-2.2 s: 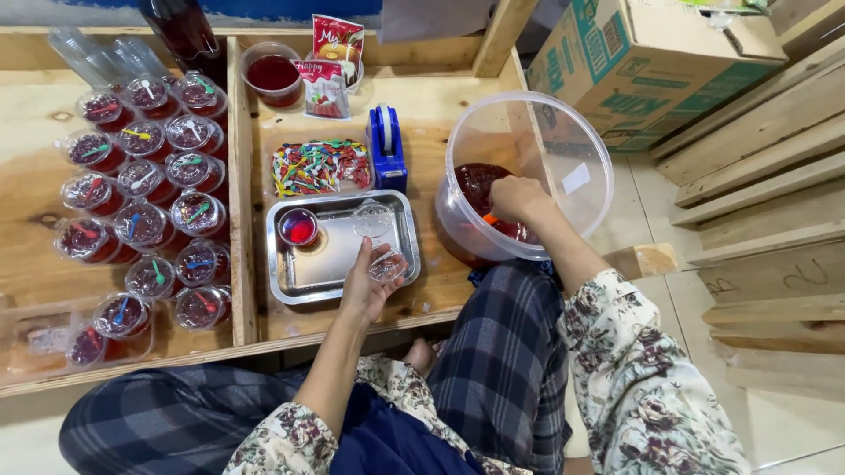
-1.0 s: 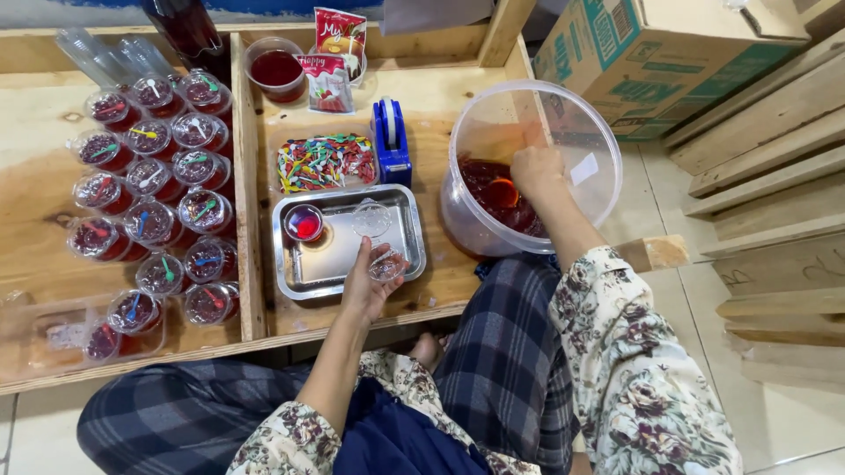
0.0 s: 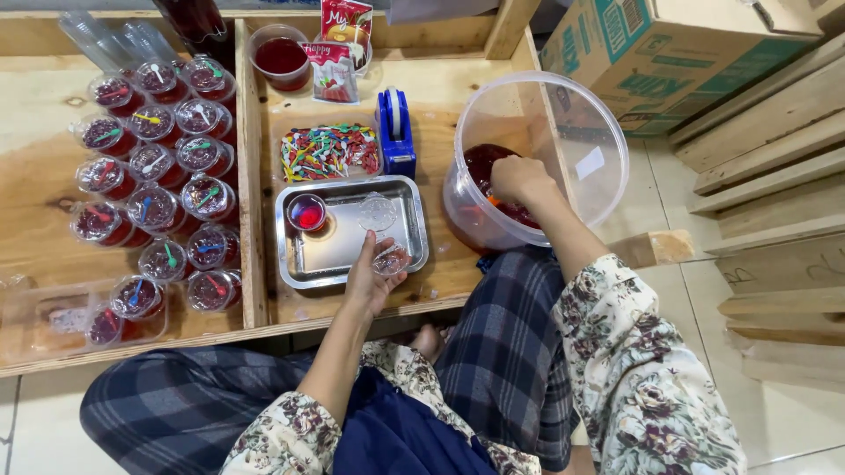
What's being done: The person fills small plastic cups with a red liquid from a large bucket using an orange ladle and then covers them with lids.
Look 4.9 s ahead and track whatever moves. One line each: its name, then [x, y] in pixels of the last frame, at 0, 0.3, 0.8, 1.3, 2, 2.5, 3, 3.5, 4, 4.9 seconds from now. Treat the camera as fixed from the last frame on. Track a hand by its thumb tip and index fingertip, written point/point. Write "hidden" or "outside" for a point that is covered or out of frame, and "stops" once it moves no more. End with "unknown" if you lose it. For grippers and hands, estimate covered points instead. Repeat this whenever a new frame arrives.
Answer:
orange ladle: [494, 199] [505, 166] [488, 178] [527, 163] [548, 168] [522, 188] [474, 198] [473, 199] [532, 178] [529, 187]
small clear cup with hinged lid: [389, 260] [389, 263] [391, 263] [392, 263] [425, 224] [431, 213] [424, 212] [425, 215] stops
left hand: [366, 230]/[388, 242] [365, 232]/[386, 242] [368, 233]/[389, 244] [368, 233]/[390, 245] [402, 196]/[425, 207] [409, 181]/[435, 191] [397, 185]/[428, 193] [400, 183]/[425, 196] [403, 186]/[425, 200] [404, 190]/[423, 201]
right hand: [508, 191]/[506, 191] [532, 151]/[530, 158] [511, 155]/[509, 164] [550, 145]/[548, 152] [592, 187]/[597, 174] [593, 212]/[596, 185] [541, 224]/[531, 201] [544, 228]/[533, 220] [572, 195]/[567, 186] [584, 200]/[575, 188]

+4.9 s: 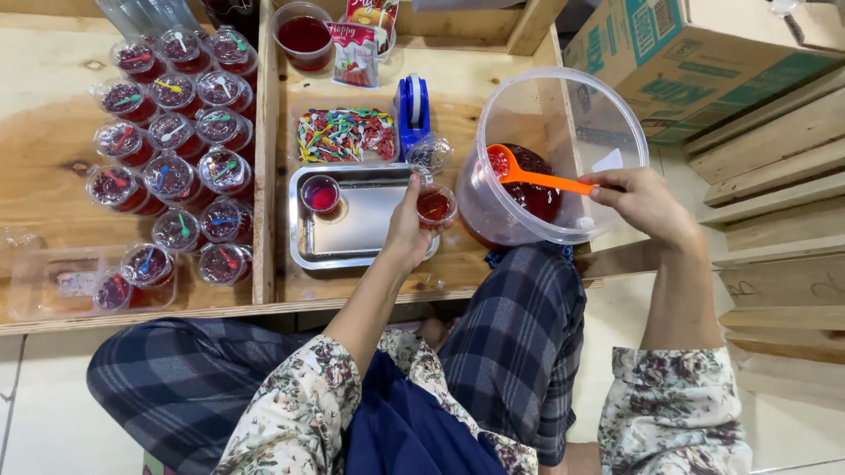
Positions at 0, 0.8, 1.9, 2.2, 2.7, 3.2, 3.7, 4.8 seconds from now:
orange ladle: [539, 178] [495, 188] [455, 196] [530, 180] [545, 158] [467, 157] [408, 199] [377, 186]
small clear cup with hinged lid: [434, 205] [429, 196] [405, 195] [401, 197] [387, 206] [370, 211] [372, 220] [379, 215]
left hand: [413, 172]/[431, 185] [410, 167]/[439, 180] [375, 169]/[409, 178] [373, 170]/[404, 176] [358, 174]/[382, 186] [340, 183]/[368, 192] [347, 188]/[367, 198] [376, 200]/[376, 199]
right hand: [593, 195]/[585, 183] [577, 203]/[569, 187] [540, 217]/[525, 200] [601, 218]/[596, 193] [582, 223]/[576, 200] [513, 214]/[506, 191] [449, 242]/[442, 224] [390, 214]/[384, 203]

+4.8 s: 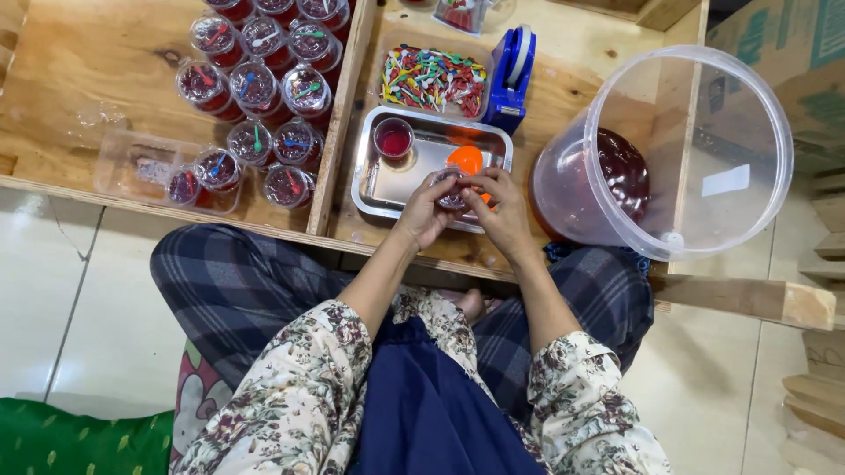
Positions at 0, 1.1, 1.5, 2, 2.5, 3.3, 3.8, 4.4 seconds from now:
small clear cup with hinged lid: [450, 190] [455, 196] [454, 196] [462, 199] [462, 192] [462, 191] [463, 182] [471, 165]
left hand: [450, 172]/[449, 170] [456, 184]/[455, 171] [456, 187]/[455, 174] [463, 186]/[463, 170] [465, 180]/[465, 166] [454, 178]/[453, 162] [465, 186]/[455, 157] [470, 165]/[462, 150]
right hand: [464, 192]/[461, 179] [462, 189]/[466, 178] [463, 189]/[467, 179] [472, 177]/[474, 184] [473, 172]/[474, 178] [462, 188]/[474, 177] [470, 181]/[479, 170] [482, 168]/[487, 156]

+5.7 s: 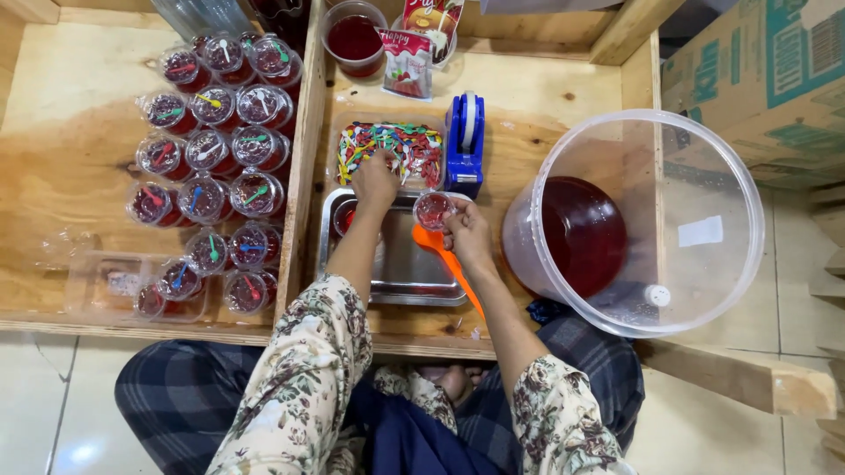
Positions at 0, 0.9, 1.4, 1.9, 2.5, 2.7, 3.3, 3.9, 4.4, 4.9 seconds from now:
small clear cup with hinged lid: [434, 212] [433, 208] [437, 220] [351, 256] [190, 262] [157, 257] [182, 262] [172, 271] [165, 271] [148, 285]
tiny white plastic spoon: hidden hidden [428, 215] [340, 246] [190, 260] [154, 255] [173, 259] [168, 271] [160, 270] [140, 285]
left hand: [390, 176]/[393, 163] [427, 229]/[429, 221] [415, 240]/[418, 226] [327, 274]/[313, 247] [151, 284]/[137, 262] [102, 282]/[104, 261] [153, 277]/[156, 264] [132, 286]/[145, 274] [120, 289]/[131, 274] [80, 268]/[41, 255]
right hand: [449, 215]/[450, 202] [445, 215]/[445, 202] [449, 219]/[450, 204] [356, 261]/[356, 244] [192, 262]/[185, 245] [156, 257]/[149, 242] [165, 256]/[159, 250] [158, 271]/[156, 255] [148, 273]/[152, 255] [117, 267]/[109, 256]

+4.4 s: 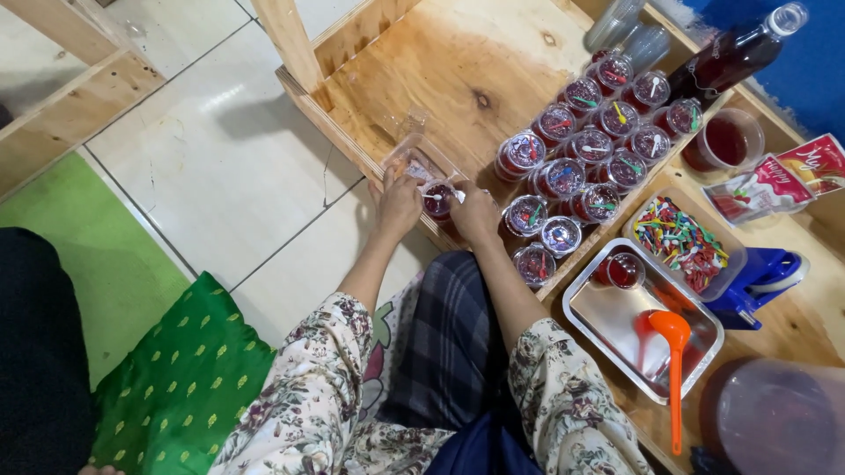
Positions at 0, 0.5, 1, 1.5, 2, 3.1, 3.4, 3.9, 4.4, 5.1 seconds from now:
orange ladle: [676, 365] [676, 365] [676, 365] [676, 365] [676, 365] [676, 365] [702, 375] [675, 357] outside [829, 419]
small clear cup with hinged lid: [408, 127] [408, 127] [408, 127] [413, 145] [432, 116] [740, 457] [716, 407] [731, 399] [785, 396] [763, 388]
left hand: [414, 192]/[424, 186] [409, 159]/[400, 134] [408, 168]/[394, 146] [407, 171]/[397, 151] [403, 171]/[389, 150] [747, 451]/[724, 396] [720, 396]/[709, 370] [734, 373]/[728, 373] [781, 366]/[780, 370] [765, 360]/[761, 364]
right hand: [448, 200]/[455, 189] [453, 187]/[451, 174] [418, 145]/[426, 110] [409, 148]/[417, 124] [420, 128]/[438, 89] [716, 448]/[752, 455] [732, 438]/[774, 419] [693, 428]/[705, 400] outside outside

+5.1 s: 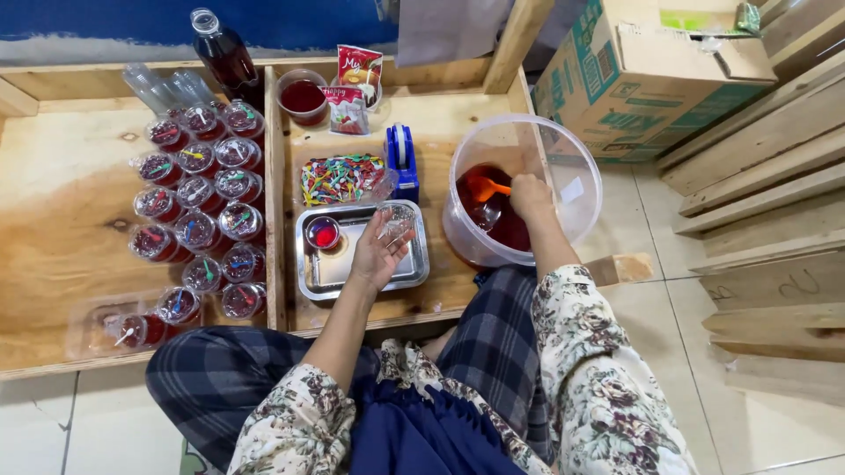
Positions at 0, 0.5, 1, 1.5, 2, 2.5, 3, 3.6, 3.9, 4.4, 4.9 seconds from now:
orange ladle: [496, 189] [506, 236] [500, 207] [472, 194] [522, 231] [493, 203] [481, 226] [496, 193] [492, 227] [509, 199] [475, 194]
small clear cup with hinged lid: [395, 226] [403, 222] [400, 230] [396, 231] [401, 231] [404, 234] [409, 236] [407, 235] [407, 237] [406, 241] [404, 246]
left hand: [376, 211]/[390, 211] [385, 210]/[401, 211] [383, 216]/[396, 222] [379, 215]/[393, 222] [384, 219]/[396, 225] [387, 220]/[399, 226] [391, 222]/[403, 229] [389, 225]/[399, 231] stops
right hand: [521, 194]/[517, 192] [528, 228]/[526, 231] [522, 211]/[521, 213] [498, 188]/[498, 190] [540, 209]/[540, 216] [519, 196]/[518, 198] [504, 219]/[503, 222] [519, 192]/[518, 199] [515, 217]/[514, 222] [527, 199]/[529, 204] [499, 193]/[497, 196]

